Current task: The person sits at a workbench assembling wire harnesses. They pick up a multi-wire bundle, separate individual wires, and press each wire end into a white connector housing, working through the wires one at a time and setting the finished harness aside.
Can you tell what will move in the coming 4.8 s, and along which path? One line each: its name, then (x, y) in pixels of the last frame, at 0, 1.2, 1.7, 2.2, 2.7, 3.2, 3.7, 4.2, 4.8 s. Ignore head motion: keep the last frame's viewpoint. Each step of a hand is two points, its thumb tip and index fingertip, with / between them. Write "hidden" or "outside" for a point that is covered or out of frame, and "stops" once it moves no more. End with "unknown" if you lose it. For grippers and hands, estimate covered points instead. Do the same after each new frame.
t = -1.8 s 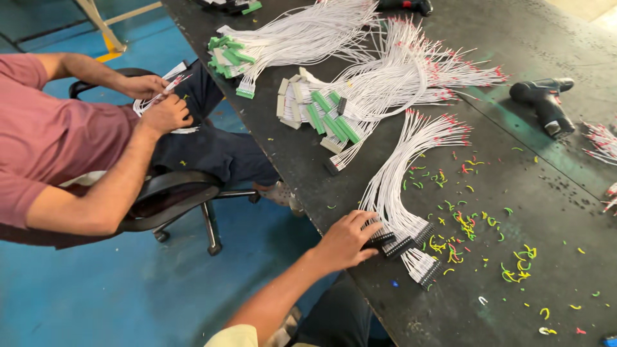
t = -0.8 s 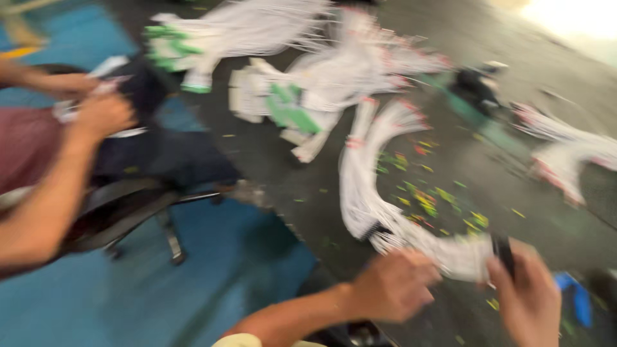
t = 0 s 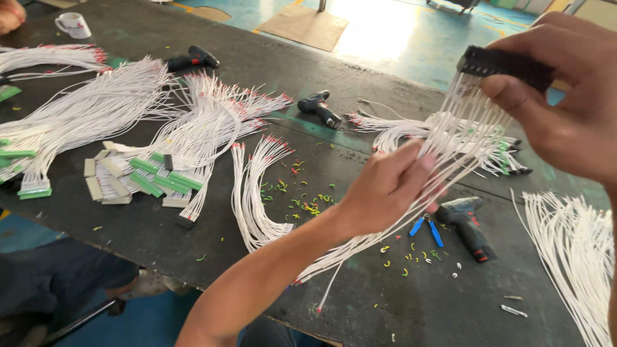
white wire harness with black connector and red tips: (410, 198) (535, 170) (474, 177) (476, 251) (427, 326) (405, 301) (412, 316) (422, 328) (421, 325)
left hand: (429, 161)/(427, 177) (404, 255)/(414, 226) (474, 196)/(477, 167) (360, 293)/(346, 289) (361, 341)/(344, 335) (284, 280)/(283, 240) (333, 265)/(333, 262) (344, 276)/(342, 275) (341, 273)/(340, 271)
right hand: (480, 92)/(485, 66) outside (568, 75)/(570, 52) (602, 205)/(596, 196) (381, 310)/(375, 293) (343, 268)/(343, 270) (344, 279)/(342, 287) (356, 282)/(357, 289) (353, 280)/(352, 289)

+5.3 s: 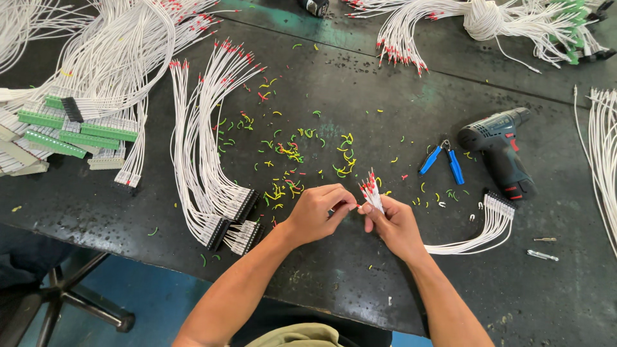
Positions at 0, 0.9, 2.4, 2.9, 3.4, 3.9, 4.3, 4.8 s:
right hand: (366, 206)/(361, 213) (363, 208)/(365, 216) (370, 207)/(367, 211) (372, 207)/(367, 214) (367, 213)/(367, 212) (367, 211)/(365, 216) (365, 212)/(361, 214) (359, 217)/(362, 221)

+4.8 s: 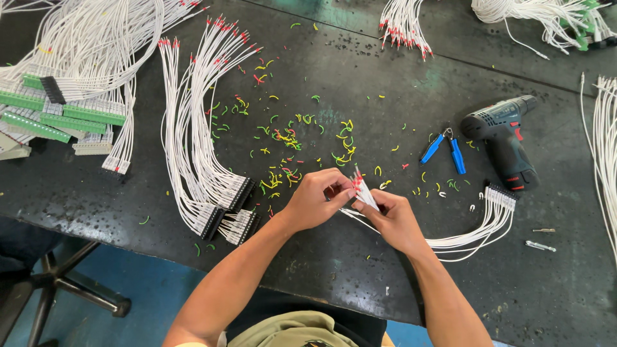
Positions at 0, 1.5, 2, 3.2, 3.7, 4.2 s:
right hand: (357, 205)/(360, 209) (367, 199)/(360, 204) stops

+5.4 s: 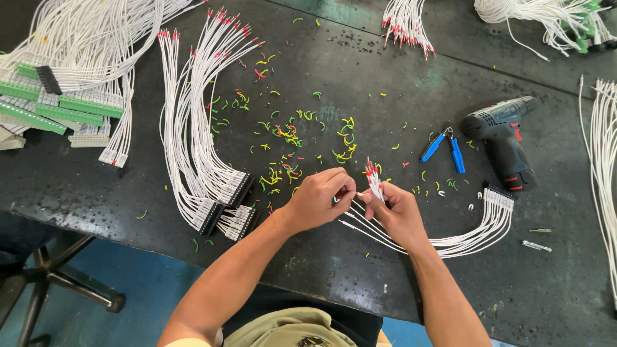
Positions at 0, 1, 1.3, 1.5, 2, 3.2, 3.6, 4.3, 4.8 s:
left hand: (350, 195)/(348, 191) (348, 183)/(348, 181) (350, 191)/(350, 187) (351, 192)/(350, 188) (353, 193)/(352, 191) (353, 185)/(352, 179) (350, 193)/(350, 189) (352, 200)/(350, 198) (350, 182)/(350, 177)

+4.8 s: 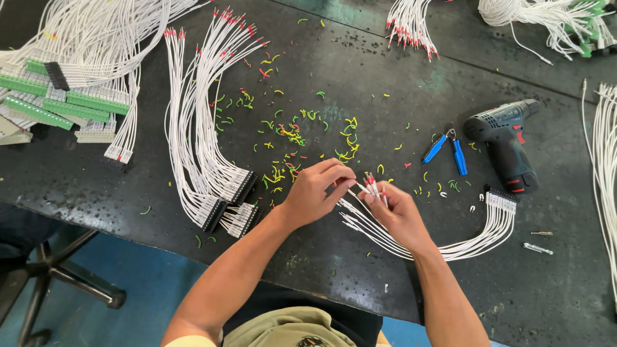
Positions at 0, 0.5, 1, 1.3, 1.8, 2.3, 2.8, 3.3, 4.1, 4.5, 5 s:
left hand: (352, 182)/(353, 177) (355, 191)/(354, 187) (357, 194)/(356, 189) (356, 193)/(355, 189) (356, 195)/(356, 191) (358, 188)/(361, 182) (353, 185)/(354, 179) (357, 188)/(357, 181) (355, 187)/(352, 183) (355, 192)/(352, 188) (358, 189)/(359, 177)

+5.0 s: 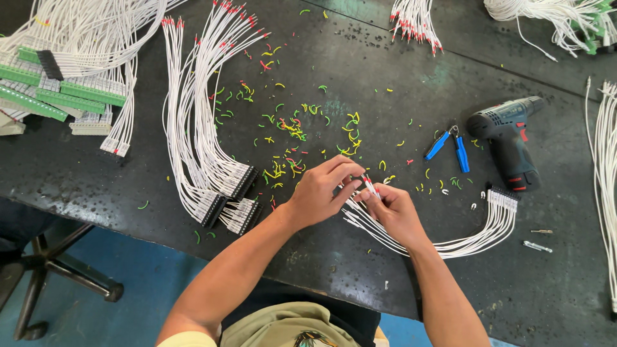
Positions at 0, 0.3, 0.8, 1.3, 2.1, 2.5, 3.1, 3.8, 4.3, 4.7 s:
left hand: (359, 184)/(360, 173) (358, 186)/(361, 175) (361, 190)/(370, 177) (356, 183)/(357, 175) (354, 189)/(354, 186) (356, 191)/(355, 187) (359, 188)/(358, 173) (359, 189)/(362, 176) (352, 179)/(355, 171) (351, 178)/(350, 177)
right hand: (364, 192)/(358, 201) (365, 189)/(360, 196) (367, 188)/(362, 198) (372, 186)/(365, 195) (370, 188)/(367, 195) (369, 189)/(360, 200) (369, 200)/(355, 197) (380, 185)/(356, 192) (367, 189)/(356, 186) (367, 185)/(361, 190)

